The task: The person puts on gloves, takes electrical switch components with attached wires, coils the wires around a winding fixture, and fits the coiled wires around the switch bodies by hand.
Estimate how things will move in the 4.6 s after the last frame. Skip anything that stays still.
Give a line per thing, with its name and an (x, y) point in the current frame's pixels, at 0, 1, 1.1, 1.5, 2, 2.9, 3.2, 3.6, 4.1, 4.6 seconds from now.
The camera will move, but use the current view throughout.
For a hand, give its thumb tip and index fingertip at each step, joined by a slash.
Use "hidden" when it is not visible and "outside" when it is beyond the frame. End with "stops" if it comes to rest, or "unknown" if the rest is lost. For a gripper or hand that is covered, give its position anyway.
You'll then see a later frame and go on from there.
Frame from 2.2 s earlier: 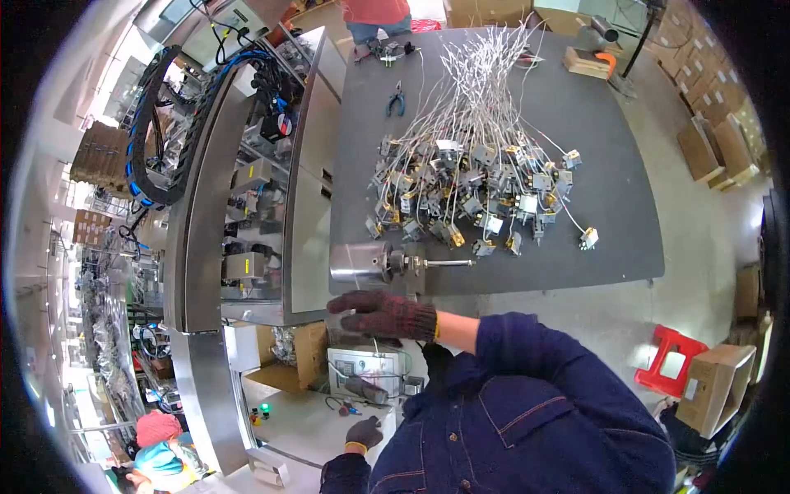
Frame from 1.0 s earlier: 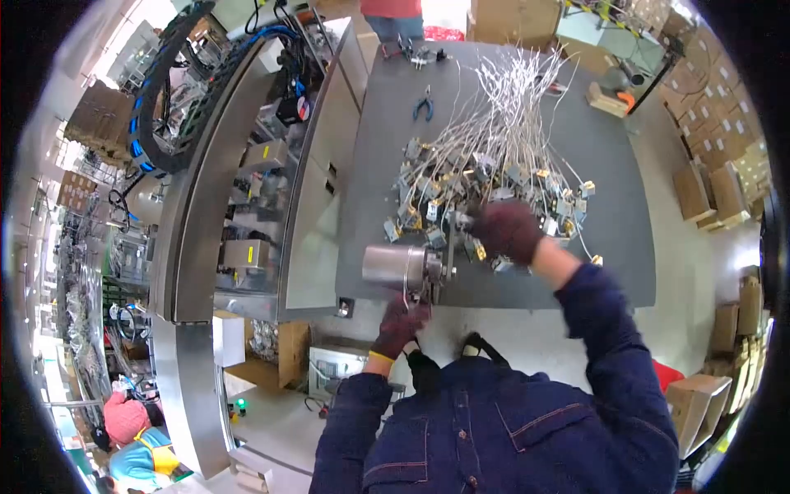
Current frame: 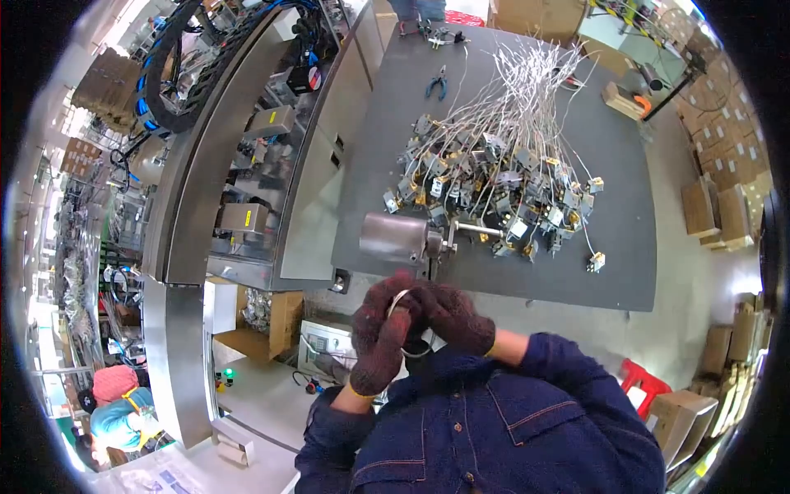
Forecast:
metal switch with wire: (411, 324) (388, 324) (374, 324) (232, 330) hidden hidden hidden hidden hidden hidden
metal switch with wire: hidden hidden hidden hidden hidden (405, 239) (388, 298) (394, 372) (332, 409) (374, 386)
left hand: (411, 312)/(409, 283) (381, 332)/(378, 306) (367, 342)/(358, 311) (233, 331)/(226, 324) (216, 322)/(209, 323) (333, 275)/(331, 248) (401, 300)/(405, 272) (385, 386)/(382, 378) (327, 418)/(325, 414) (371, 391)/(369, 381)
right hand: (419, 311)/(405, 291) (402, 304)/(394, 288) (386, 301)/(377, 288) (378, 232)/(368, 220) (385, 207)/(383, 200) (400, 257)/(397, 206) (425, 302)/(425, 275) (433, 268)/(421, 260) (402, 308)/(398, 306) (477, 268)/(479, 261)

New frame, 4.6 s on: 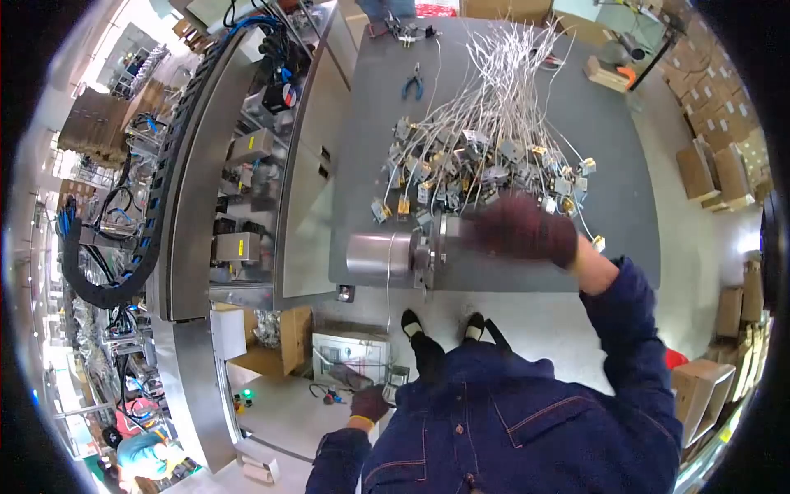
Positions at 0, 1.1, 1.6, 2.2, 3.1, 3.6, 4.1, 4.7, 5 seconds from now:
metal switch with wire: (386, 394) (408, 348) (414, 321) (420, 343) (275, 351) hidden hidden hidden hidden
metal switch with wire: (380, 211) (380, 211) (380, 211) (380, 211) (380, 211) (380, 211) (381, 200) (341, 342) (388, 412)
left hand: (383, 399)/(381, 389) (416, 363)/(418, 343) (400, 323)/(403, 298) (419, 356)/(409, 319) (280, 354)/(277, 346) (236, 349)/(229, 351) (388, 214)/(375, 190) (357, 334)/(352, 316) (388, 416)/(389, 408)
right hand: (467, 275)/(470, 268) (429, 347)/(405, 331) (431, 321)/(415, 291) (436, 320)/(424, 310) (355, 264)/(339, 249) (364, 252)/(351, 240) (366, 256)/(356, 239) (367, 297)/(360, 278) (397, 296)/(391, 316)

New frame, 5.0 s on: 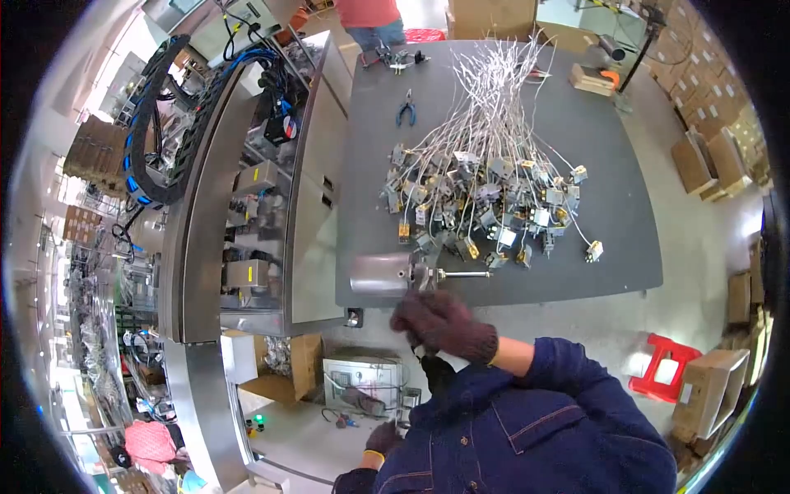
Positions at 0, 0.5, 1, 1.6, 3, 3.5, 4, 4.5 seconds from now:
metal switch with wire: (397, 427) (374, 448) (408, 397) (391, 313) (429, 337) (402, 342) (384, 342) (376, 346)
left hand: (400, 434)/(400, 426) (375, 452)/(371, 446) (410, 396)/(407, 390) (400, 319)/(408, 305) (405, 334)/(418, 316) (386, 340)/(390, 322) (386, 353)/(379, 327) (378, 356)/(378, 336)
right hand: (397, 309)/(393, 329) (416, 325)/(413, 322) (466, 288)/(464, 275) (463, 248)/(468, 234) (435, 318)/(427, 303) (412, 318)/(403, 309) (401, 349)/(388, 329) (394, 359)/(382, 345)

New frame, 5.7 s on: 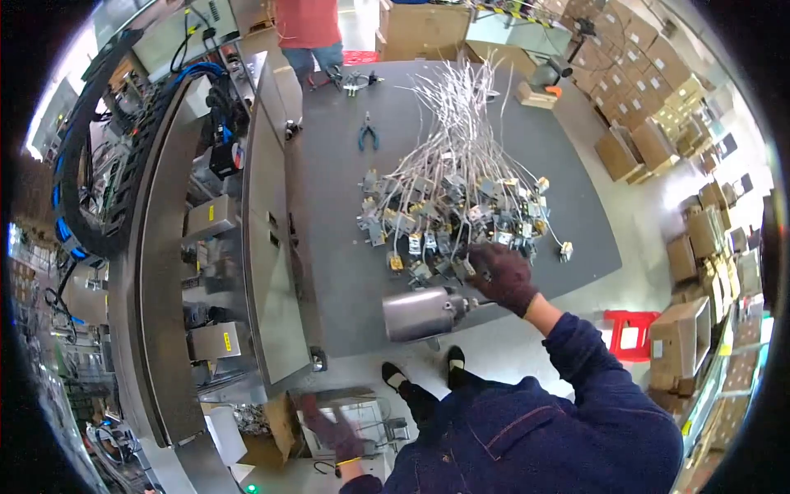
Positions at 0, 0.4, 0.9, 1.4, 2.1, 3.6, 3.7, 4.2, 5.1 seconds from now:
metal switch with wire: (463, 268) (461, 265) (484, 376) (435, 472) outside (421, 386) (448, 396) (475, 371) (500, 380)
left hand: (330, 407)/(307, 403) (417, 391)/(403, 373) (493, 360)/(478, 340) (408, 477)/(406, 470) outside (440, 384)/(426, 373) (463, 400)/(454, 384) (491, 386)/(467, 359) (509, 391)/(503, 371)
right hand: (468, 274)/(473, 255) (464, 273)/(474, 261) (523, 346)/(505, 322) (448, 358)/(449, 381) (467, 373)/(459, 387) (504, 368)/(485, 349) (494, 377)/(470, 364) (482, 373)/(465, 355) (506, 358)/(492, 350)

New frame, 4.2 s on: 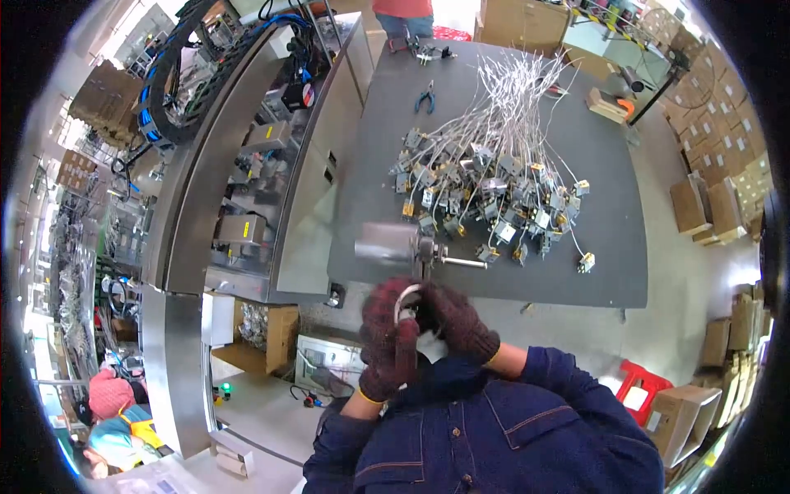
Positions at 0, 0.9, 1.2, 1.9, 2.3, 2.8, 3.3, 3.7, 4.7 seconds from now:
metal switch with wire: (410, 306) (436, 332) (396, 344) hidden hidden hidden hidden hidden hidden
metal switch with wire: hidden hidden hidden hidden hidden (465, 189) (456, 301) (397, 398) (379, 385)
left hand: (407, 317)/(399, 285) (430, 338)/(436, 319) (396, 358)/(387, 331) (232, 335)/(222, 334) (259, 318)/(244, 315) (372, 327)/(365, 309) (461, 310)/(448, 282) (384, 404)/(378, 397) (379, 394)/(378, 389)
right hand: (418, 314)/(410, 290) (451, 314)/(440, 299) (411, 312)/(396, 307) (377, 233)/(371, 220) (383, 218)/(379, 214) (460, 195)/(463, 191) (471, 264)/(461, 247) (424, 285)/(407, 266) (471, 243)/(475, 231)

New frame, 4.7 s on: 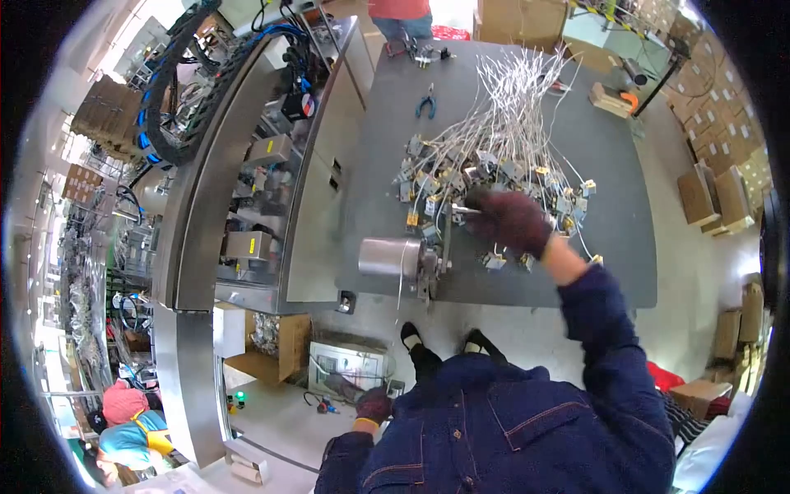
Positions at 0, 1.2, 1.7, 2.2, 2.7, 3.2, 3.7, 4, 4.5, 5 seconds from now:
metal switch with wire: (390, 393) (416, 346) (424, 319) (428, 327) (435, 321) (419, 336) (382, 347) (363, 349) (314, 353) hidden
metal switch with wire: hidden hidden hidden hidden hidden (501, 220) (506, 251) (425, 273) (413, 270) (433, 270)
left hand: (390, 401)/(389, 396) (425, 354)/(424, 333) (407, 315)/(414, 298) (433, 344)/(414, 308) (414, 317)/(427, 301) (416, 348)/(411, 332) (369, 345)/(375, 337) (351, 349)/(358, 341) (315, 355)/(316, 350) (230, 352)/(223, 355)
right hand: (476, 254)/(480, 241) (441, 342)/(417, 327) (440, 299)/(427, 287) (444, 307)/(433, 292) (456, 295)/(449, 282) (496, 229)/(501, 224) (520, 223)/(512, 200) (431, 226)/(424, 213) (417, 219)/(412, 204) (435, 223)/(429, 211)

